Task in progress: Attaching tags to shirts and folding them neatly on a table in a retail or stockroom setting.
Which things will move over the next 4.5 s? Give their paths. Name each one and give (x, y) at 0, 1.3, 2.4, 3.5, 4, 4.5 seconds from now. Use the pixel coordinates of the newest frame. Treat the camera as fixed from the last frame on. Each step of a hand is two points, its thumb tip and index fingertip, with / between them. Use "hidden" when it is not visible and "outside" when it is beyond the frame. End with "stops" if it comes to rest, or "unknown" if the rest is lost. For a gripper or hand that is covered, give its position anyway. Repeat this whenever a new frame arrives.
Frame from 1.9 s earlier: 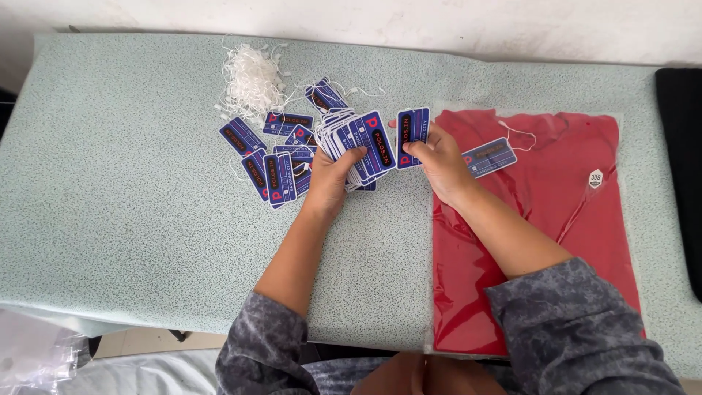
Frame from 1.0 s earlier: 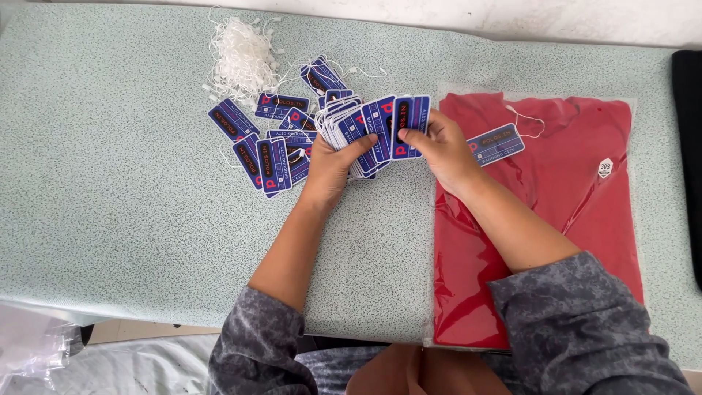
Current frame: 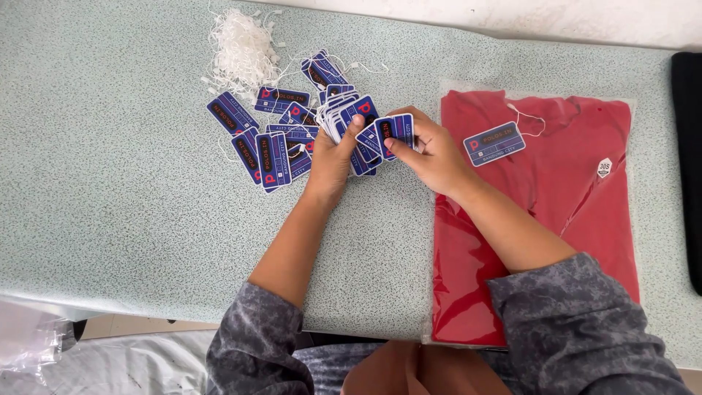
stack of blue hang tags: (344, 121) (351, 120) (354, 71) (360, 68) stops
blue hang tag: (396, 134) (377, 150) (402, 130) (387, 134) stops
blue hang tag: (371, 143) (396, 183) hidden hidden hidden hidden
bundle of white tag strings: (242, 52) (242, 52) (242, 52) (232, 51) (216, 64) (200, 76)
left hand: (365, 115)/(359, 108) (375, 120)/(374, 102) (397, 133)/(392, 125) (384, 143)/(383, 146) (382, 143)/(384, 145) (380, 146)/(378, 146)
right hand: (384, 143)/(382, 131) (367, 157)/(366, 136) (335, 80)/(325, 61) outside unknown

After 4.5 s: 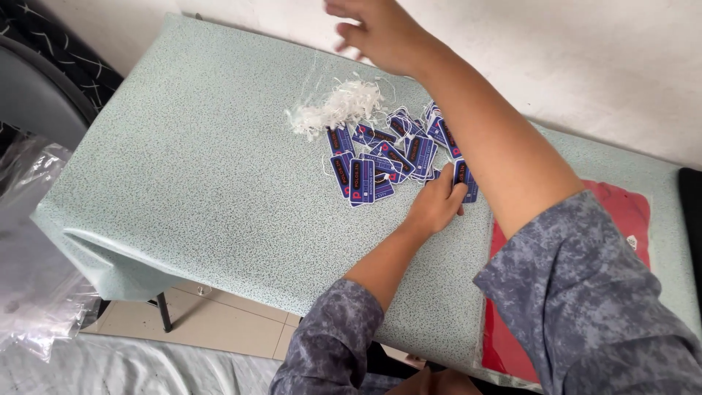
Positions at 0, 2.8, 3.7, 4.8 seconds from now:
bundle of white tag strings: (340, 105) hidden (370, 28) (331, 76)
left hand: (461, 188)/(456, 189) (469, 183)/(468, 173) (467, 184)/(464, 172) (463, 198)/(459, 201)

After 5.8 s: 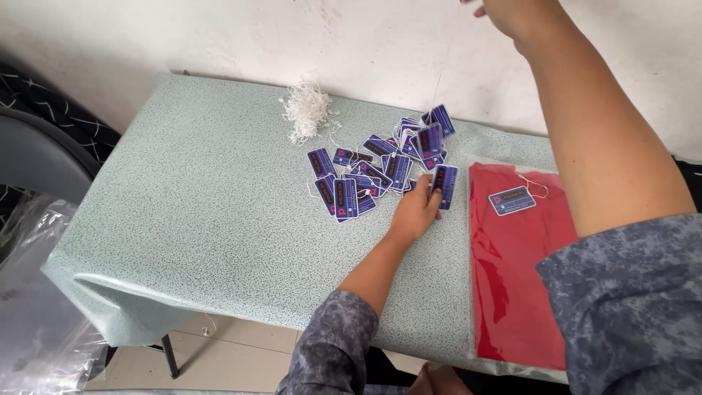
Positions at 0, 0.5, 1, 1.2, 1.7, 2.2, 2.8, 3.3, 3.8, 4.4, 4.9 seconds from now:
blue hang tag: (443, 187) (462, 191) (459, 196) (458, 198) (432, 180) (450, 169) (550, 231) (555, 236) (568, 249) stops
blue hang tag with string: (439, 121) (429, 162) stops
single white tag string: hidden hidden (332, 113) (353, 89) (528, 290) (598, 332) (604, 263) (605, 226) (592, 239) (583, 241) (580, 242)
left hand: (440, 195)/(439, 185) (439, 212)/(429, 219) (445, 205)/(435, 207) (449, 204)/(447, 196) (421, 194)/(420, 180) (440, 179)/(436, 177) (554, 221)/(555, 210) (559, 233)/(558, 223) (572, 246)/(569, 237) (586, 250)/(578, 245) (583, 251)/(575, 247)
right hand: outside/(476, 20) (325, 143)/(344, 147) (335, 88)/(333, 98) (361, 59)/(364, 69) (561, 284)/(557, 277) (600, 337)/(600, 323) (601, 272)/(604, 264) (597, 226)/(600, 221) (592, 242)/(596, 241) (584, 244)/(591, 248) (582, 246)/(588, 249)

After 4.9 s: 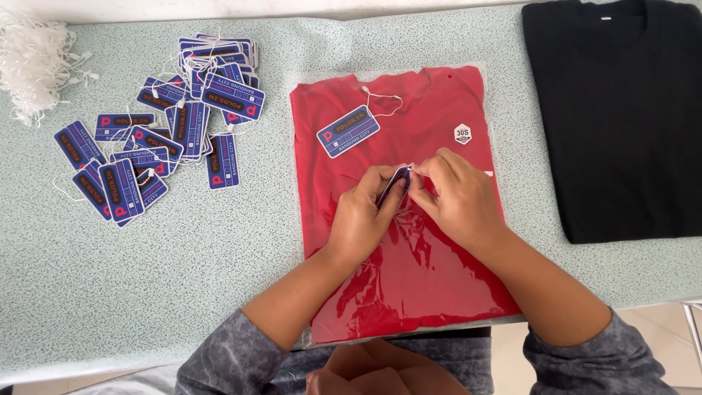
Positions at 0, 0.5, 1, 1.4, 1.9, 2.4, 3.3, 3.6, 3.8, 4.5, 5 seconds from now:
single white tag string: (415, 168) (417, 169) (417, 168) (418, 169) (483, 175) (484, 175) (422, 170) (421, 169) (424, 165) stops
left hand: (408, 184)/(402, 180) (407, 184)/(403, 180) (408, 184)/(404, 180) (407, 185)/(406, 180) (401, 185)/(402, 177) (399, 188)/(402, 179) (403, 180)/(406, 164) stops
right hand: (419, 171)/(421, 177) (417, 171)/(422, 177) (419, 172)/(424, 177) (420, 173)/(426, 180) (422, 177)/(424, 186) (416, 173)/(419, 173) (416, 169)/(418, 169) (415, 167)/(416, 170) (416, 169)/(419, 163) (414, 169)/(410, 164) (413, 166)/(410, 164)

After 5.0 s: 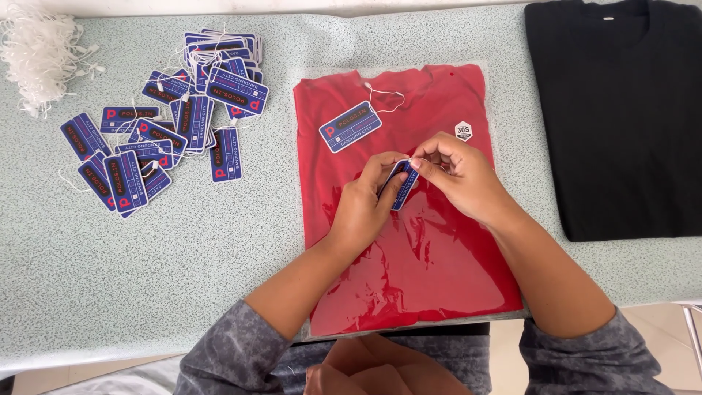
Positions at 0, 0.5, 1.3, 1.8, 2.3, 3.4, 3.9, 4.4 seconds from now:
blue hang tag: (400, 183) (401, 182) (396, 185) (345, 157) (121, 185) stops
single white tag string: (428, 162) (434, 167) (426, 166) (395, 163) hidden hidden hidden hidden
red shirt in clear plastic bag: (404, 211) (404, 211) (404, 211) (404, 211) (404, 211) (404, 211) (391, 304) (365, 310)
left hand: (404, 175)/(403, 158) (401, 175)/(399, 158) (401, 181)/(401, 162) (348, 144)/(343, 139) (63, 159)/(2, 140) outside outside outside/(257, 379)
right hand: (413, 162)/(410, 160) (421, 158)/(409, 148) (432, 150)/(423, 161) (473, 103)/(480, 92) (479, 104)/(496, 90) (452, 322)/(441, 292) outside (453, 355)/(438, 315)

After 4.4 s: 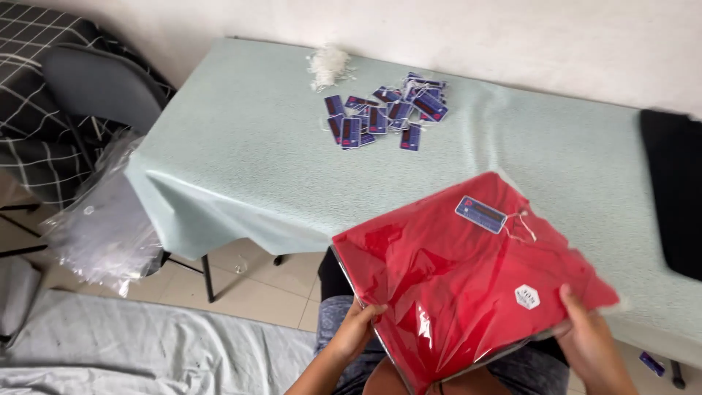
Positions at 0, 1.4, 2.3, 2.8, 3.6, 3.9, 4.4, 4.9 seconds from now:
red shirt in clear plastic bag: (469, 280) (299, 227) (245, 101) stops
folded black shirt: (676, 192) (676, 192) (676, 192) (676, 192) (602, 204) (562, 209) (571, 209) (571, 209)
left hand: (385, 306)/(382, 286) (185, 245)/(191, 230) (182, 112)/(134, 132) unknown
right hand: (565, 286)/(550, 268) (342, 108)/(340, 107) (463, 219)/(465, 183) (612, 271)/(621, 248) (543, 235)/(565, 215) (528, 258)/(530, 242) unknown

